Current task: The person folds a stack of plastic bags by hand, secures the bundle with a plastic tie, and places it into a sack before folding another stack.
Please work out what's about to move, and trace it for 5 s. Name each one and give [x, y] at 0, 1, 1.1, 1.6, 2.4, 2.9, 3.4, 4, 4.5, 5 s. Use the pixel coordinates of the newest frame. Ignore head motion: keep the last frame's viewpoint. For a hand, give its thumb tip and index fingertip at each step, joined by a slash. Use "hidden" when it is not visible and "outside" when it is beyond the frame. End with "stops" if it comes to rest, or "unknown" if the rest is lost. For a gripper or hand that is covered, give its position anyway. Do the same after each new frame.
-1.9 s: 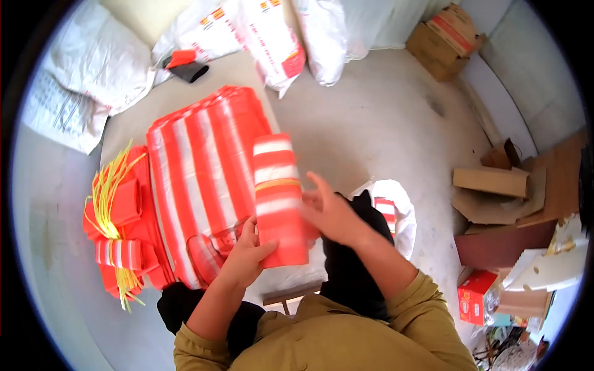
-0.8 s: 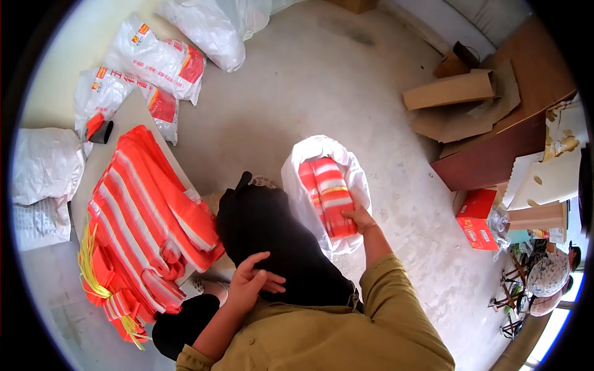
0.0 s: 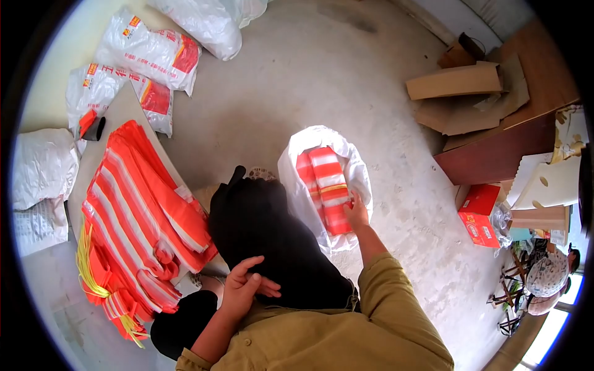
tied bundle of red-and-white striped bags: [333, 192] [329, 183] [328, 182] [325, 182] [326, 186] [315, 184] [315, 184] hidden hidden hidden
left hand: [257, 275]/[262, 257] [257, 275]/[262, 259] [256, 276]/[263, 260] [256, 276]/[264, 259] [258, 276]/[265, 258] [260, 273]/[267, 255] [213, 286]/[211, 263] [137, 271]/[133, 261] [136, 268]/[129, 257] [135, 264]/[131, 261]
right hand: [343, 208]/[350, 192] [323, 214]/[324, 190] [322, 212]/[322, 190] [324, 187]/[320, 168] [331, 226]/[329, 204] [337, 221]/[329, 207] [294, 171]/[295, 146] [144, 249]/[137, 254] [152, 263]/[141, 265] [136, 258]/[134, 254]

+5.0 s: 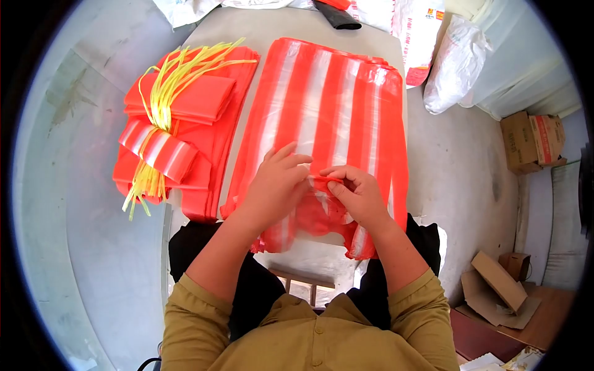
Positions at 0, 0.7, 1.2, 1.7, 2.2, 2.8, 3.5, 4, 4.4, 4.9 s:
untied stack of red-and-white striped bags: [323, 125] [325, 118] [325, 114] [328, 108] [330, 111] [334, 109] [334, 107] [381, 169] [350, 146] [323, 162]
left hand: [306, 183]/[307, 175] [232, 142]/[243, 133] [247, 135]/[246, 123] [259, 155]/[267, 125] [278, 154]/[286, 139] [284, 137]/[288, 130] [286, 138]/[291, 129] [378, 235]/[376, 230] [344, 212]/[355, 211] [344, 225]/[356, 226]
right hand: [328, 187]/[325, 179] [334, 170]/[329, 169] [339, 169]/[331, 166] [345, 167]/[338, 162] [346, 176]/[339, 167] [384, 206]/[376, 171] [386, 166]/[383, 159] [487, 182]/[486, 170] [270, 133]/[272, 132] [337, 104]/[346, 77]

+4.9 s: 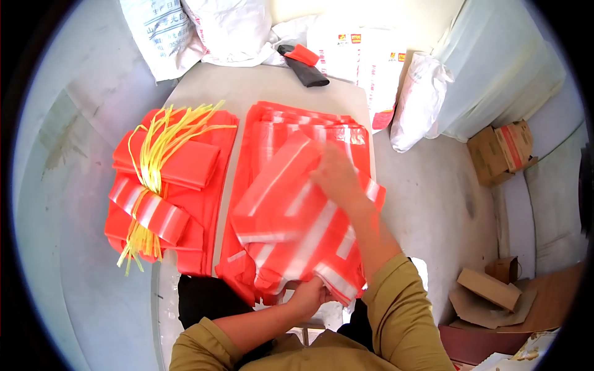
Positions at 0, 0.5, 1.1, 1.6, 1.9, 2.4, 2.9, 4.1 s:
untied stack of red-and-white striped bags: [302, 218] [306, 217] [295, 193] [311, 192] [318, 190] [312, 191] [324, 197] [323, 194]
left hand: [327, 274]/[338, 272] [335, 284]/[345, 286] [335, 250]/[351, 261] [324, 235]/[331, 222] [311, 232]/[304, 203] [263, 231]/[258, 209] [300, 248]/[299, 226] [313, 243]/[314, 216]
right hand: [312, 170]/[318, 144] [328, 172]/[332, 152] [335, 178]/[332, 159] [367, 214]/[360, 205] [360, 229]/[357, 217] [352, 242]/[345, 235] [378, 222]/[373, 209] [346, 217]/[348, 186]

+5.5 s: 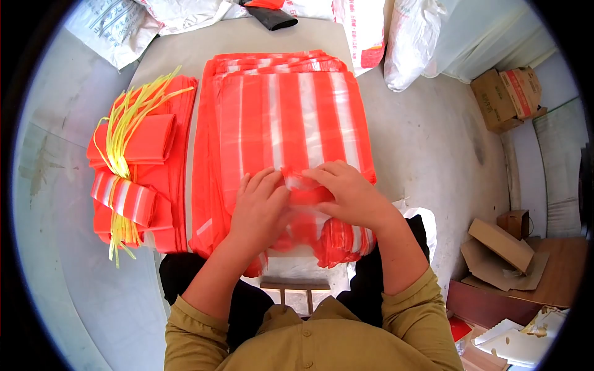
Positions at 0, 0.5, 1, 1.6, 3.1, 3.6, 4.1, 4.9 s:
left hand: [289, 213]/[284, 191] [286, 214]/[285, 194] [285, 211]/[289, 185] [282, 204]/[292, 175] [284, 202]/[290, 194] [284, 203]/[288, 193] [286, 200]/[288, 188] [277, 210]/[287, 188]
right hand: [319, 205]/[305, 173] [316, 188]/[314, 176] [309, 188]/[299, 163] [312, 203]/[301, 192] [322, 218]/[311, 215] [309, 199]/[317, 198] [312, 194]/[314, 190] [319, 202]/[303, 188]

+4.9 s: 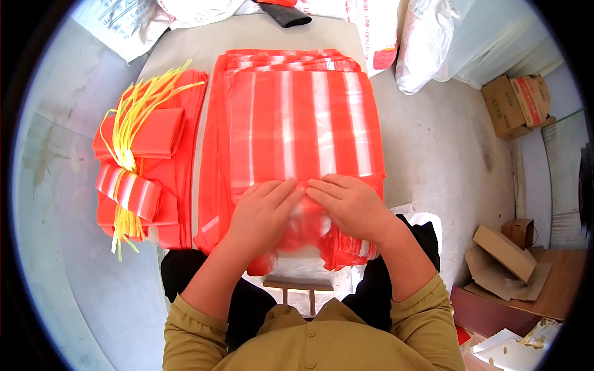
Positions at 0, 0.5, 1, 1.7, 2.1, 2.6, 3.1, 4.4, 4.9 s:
untied stack of red-and-white striped bags: [304, 134] [301, 134] [289, 151] [293, 155] [295, 153] [294, 152] [295, 152] [296, 157] [296, 157]
left hand: [286, 211]/[298, 189] [269, 205]/[282, 187] [248, 215]/[241, 208] [243, 180]/[235, 188] [230, 175]/[223, 172] [240, 205]/[236, 177] [222, 189]/[223, 176] [251, 174]/[243, 149] [256, 192]/[254, 155]
right hand: [329, 204]/[313, 189] [331, 197]/[317, 181] [327, 205]/[325, 199] [360, 173]/[359, 157] [365, 172]/[361, 171] [362, 195]/[357, 170] [376, 179]/[365, 166] [337, 170]/[337, 142] [332, 183]/[321, 152]

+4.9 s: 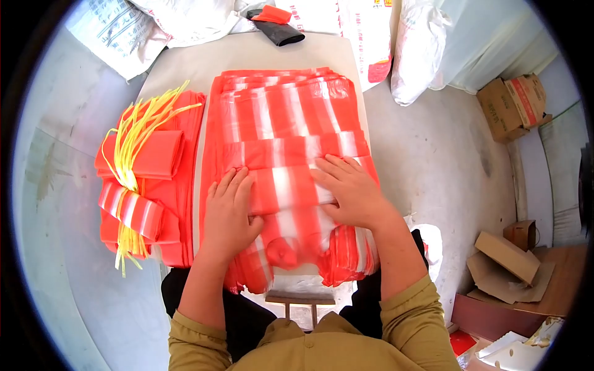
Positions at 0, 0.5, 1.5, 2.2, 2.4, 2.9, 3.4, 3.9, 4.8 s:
untied stack of red-and-white striped bags: [291, 179] [294, 181] [298, 185] [304, 180] [333, 159] [314, 189] [314, 189] [317, 192] [319, 206]
left hand: [254, 213]/[251, 178] [239, 211]/[244, 188] [270, 206]/[276, 181] [255, 198]/[260, 178] [272, 216]/[274, 198] [299, 236]/[286, 191] [302, 244]/[292, 192] [300, 253]/[302, 210] [295, 271]/[301, 236]
right hand: [327, 202]/[316, 173] [346, 197]/[329, 171] [308, 198]/[296, 181] [367, 174]/[357, 163] [404, 143]/[424, 122] [326, 180]/[335, 148] [299, 211]/[286, 185] [312, 179]/[299, 168] [336, 151]/[341, 130]

